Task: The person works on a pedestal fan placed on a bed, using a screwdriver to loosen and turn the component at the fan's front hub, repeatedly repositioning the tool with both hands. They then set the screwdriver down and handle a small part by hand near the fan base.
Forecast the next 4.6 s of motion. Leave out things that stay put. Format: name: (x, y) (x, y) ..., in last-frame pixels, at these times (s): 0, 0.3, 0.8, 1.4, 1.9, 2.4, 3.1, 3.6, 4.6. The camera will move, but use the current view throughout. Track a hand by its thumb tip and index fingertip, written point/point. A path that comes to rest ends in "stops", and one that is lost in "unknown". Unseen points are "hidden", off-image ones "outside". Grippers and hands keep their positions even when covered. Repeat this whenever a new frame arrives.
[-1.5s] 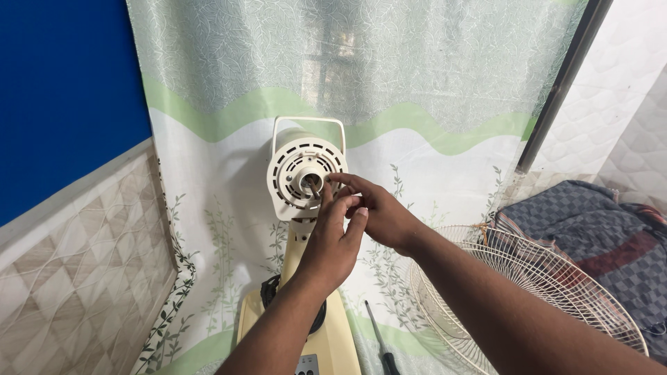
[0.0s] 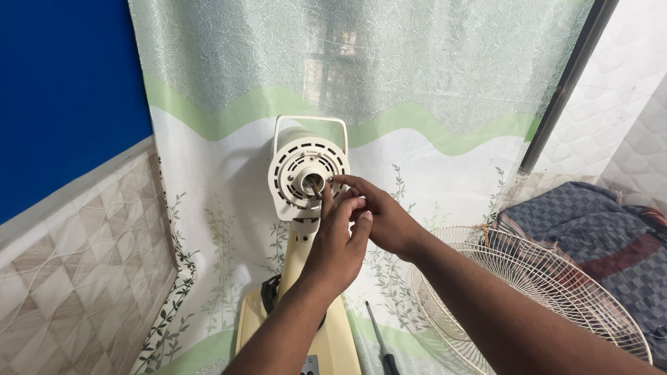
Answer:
small metal screw: (329, 181) (328, 180) (328, 179) (329, 181) (329, 182) (332, 186) (335, 214) (314, 243) (239, 313)
left hand: (367, 216)/(363, 202) (368, 214)/(364, 203) (366, 213)/(361, 199) (368, 215)/(360, 198) (369, 218)/(361, 202) (372, 222)/(364, 206) (374, 253)/(362, 232) (353, 277)/(336, 254) (277, 340)/(262, 321)
right hand: (349, 221)/(332, 180) (350, 220)/(329, 178) (349, 221)/(327, 178) (349, 221)/(329, 180) (349, 223)/(331, 181) (352, 228)/(335, 185) (354, 256)/(337, 217) (334, 283)/(314, 245) (262, 349)/(242, 317)

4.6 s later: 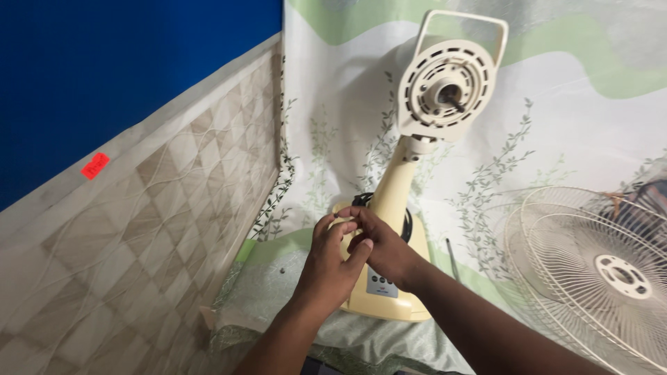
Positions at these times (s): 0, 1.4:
small metal screw: (336, 215) (288, 281)
left hand: (367, 245)/(354, 227) (285, 291)/(281, 270)
right hand: (351, 249)/(337, 219) (295, 288)/(293, 282)

